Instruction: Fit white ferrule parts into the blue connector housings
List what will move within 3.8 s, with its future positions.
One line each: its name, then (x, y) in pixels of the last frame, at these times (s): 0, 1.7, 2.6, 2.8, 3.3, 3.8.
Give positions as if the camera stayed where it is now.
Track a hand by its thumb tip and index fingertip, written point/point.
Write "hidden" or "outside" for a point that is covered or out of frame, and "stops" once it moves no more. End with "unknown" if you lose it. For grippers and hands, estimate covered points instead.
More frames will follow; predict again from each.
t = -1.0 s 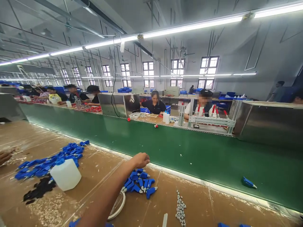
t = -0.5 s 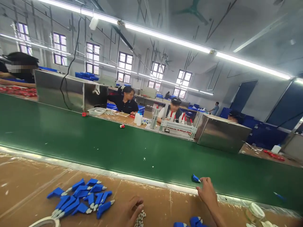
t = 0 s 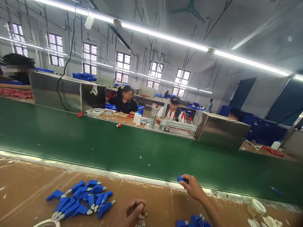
blue connector housing with white tip: (181, 179) outside outside stops
right hand: (179, 183)/(179, 184) outside outside outside outside outside

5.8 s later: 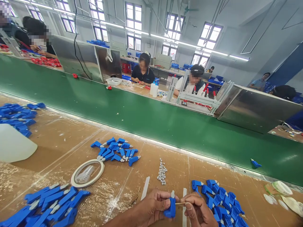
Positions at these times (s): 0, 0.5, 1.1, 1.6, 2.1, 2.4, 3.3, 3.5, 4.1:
blue connector housing with white tip: (171, 207) (171, 209) (171, 209) (168, 205) (160, 183) (151, 167) (157, 177) (162, 188) (166, 198)
left hand: (173, 202)/(179, 204) (173, 205)/(179, 209) (174, 205)/(178, 210) (170, 201)/(176, 201) (161, 179)/(167, 176) (152, 166)/(156, 159) (159, 175)/(161, 171) (164, 186)/(166, 183) (167, 196)/(170, 193)

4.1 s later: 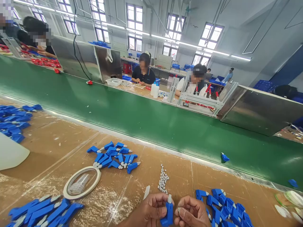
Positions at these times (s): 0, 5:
blue connector housing with white tip: (168, 213) (170, 224)
left hand: (169, 211)/(172, 206) (170, 218)/(175, 223)

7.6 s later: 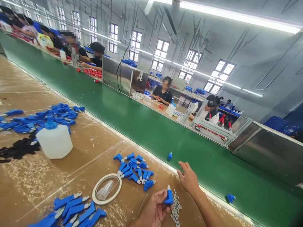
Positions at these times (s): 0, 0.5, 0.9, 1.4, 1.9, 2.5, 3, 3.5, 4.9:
blue connector housing with white tip: (169, 197) (168, 202) (171, 214) (170, 222) (170, 224) (173, 223) outside outside outside
blue connector housing with white tip: (231, 198) (231, 198) (231, 214) outside hidden hidden hidden hidden hidden
left hand: (170, 190)/(170, 195) (167, 199)/(167, 199) (174, 213)/(172, 208) (174, 222)/(171, 212) outside/(170, 214) (178, 222)/(176, 217) outside outside outside
right hand: (179, 170)/(178, 165) (195, 166)/(196, 163) (219, 196)/(221, 192) outside outside outside unknown

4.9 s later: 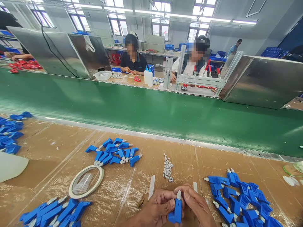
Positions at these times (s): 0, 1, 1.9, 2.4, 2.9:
right hand: (185, 191)/(174, 199) (181, 205)/(174, 200) (180, 205)/(174, 200) (183, 207)/(176, 200) (181, 202)/(176, 200)

